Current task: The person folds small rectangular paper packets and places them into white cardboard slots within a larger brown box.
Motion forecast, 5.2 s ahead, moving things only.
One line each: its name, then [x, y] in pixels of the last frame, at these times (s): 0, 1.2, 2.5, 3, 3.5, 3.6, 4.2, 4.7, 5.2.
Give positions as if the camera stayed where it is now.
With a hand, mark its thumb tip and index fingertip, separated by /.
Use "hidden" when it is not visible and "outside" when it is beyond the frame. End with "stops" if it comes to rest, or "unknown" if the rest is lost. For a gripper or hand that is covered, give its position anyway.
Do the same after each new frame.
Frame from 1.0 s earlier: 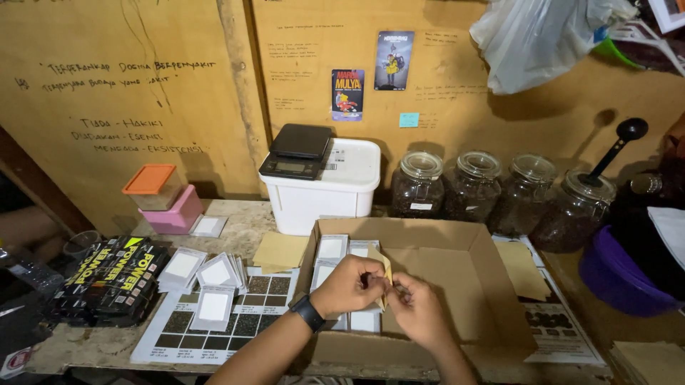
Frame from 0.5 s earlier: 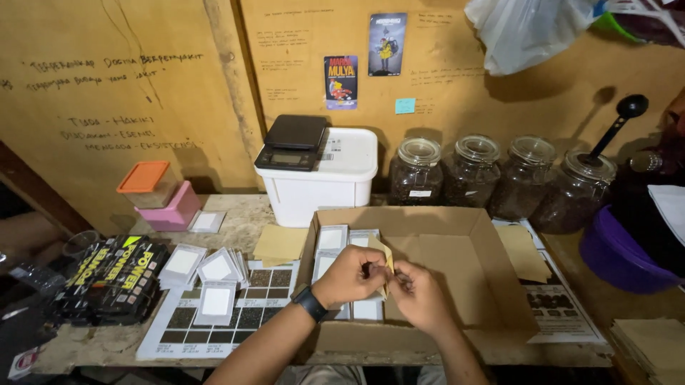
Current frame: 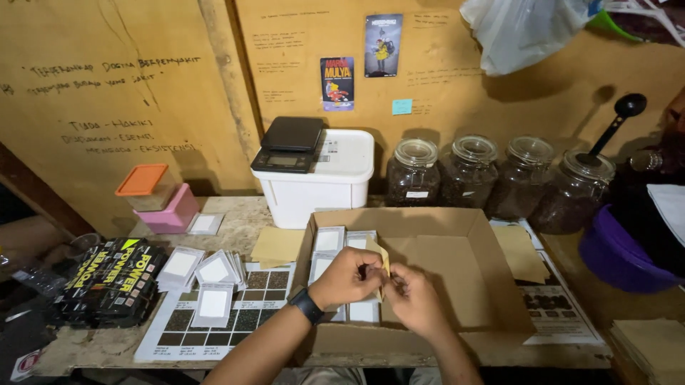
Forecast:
brown paper packet: [380, 258] [379, 254] [379, 254] [378, 251] [379, 239] [381, 236] [352, 248] [343, 253] [342, 253]
left hand: [379, 275]/[371, 283] [378, 270]/[367, 277] [379, 265]/[368, 276] [376, 265]/[367, 273] [390, 263]/[379, 275] [391, 252]/[384, 267] [361, 245]/[354, 240] [344, 251]/[360, 246] [336, 256]/[369, 256]
right hand: [389, 284]/[383, 283] [387, 279]/[381, 279] [385, 277]/[380, 279] [385, 273]/[388, 279] [394, 268]/[394, 268] [396, 266]/[395, 269] [380, 273]/[385, 272] [365, 284]/[365, 282] [359, 292]/[355, 285]

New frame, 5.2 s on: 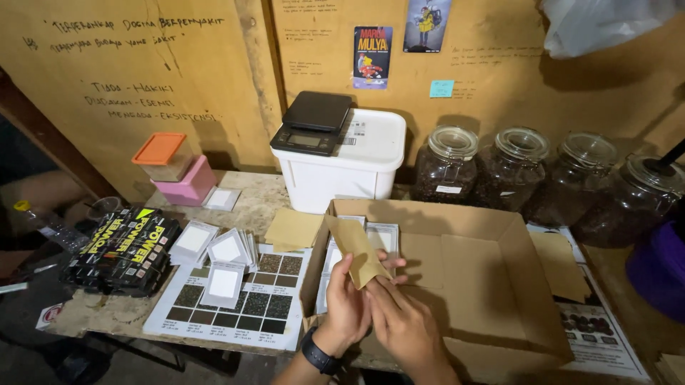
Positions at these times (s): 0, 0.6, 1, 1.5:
brown paper packet: [358, 251] [367, 266] stops
left hand: [350, 254]/[388, 258] [345, 255]/[348, 232] stops
right hand: [372, 296]/[369, 287] [393, 298]/[388, 290] [380, 306]/[375, 293] [367, 307]/[365, 289]

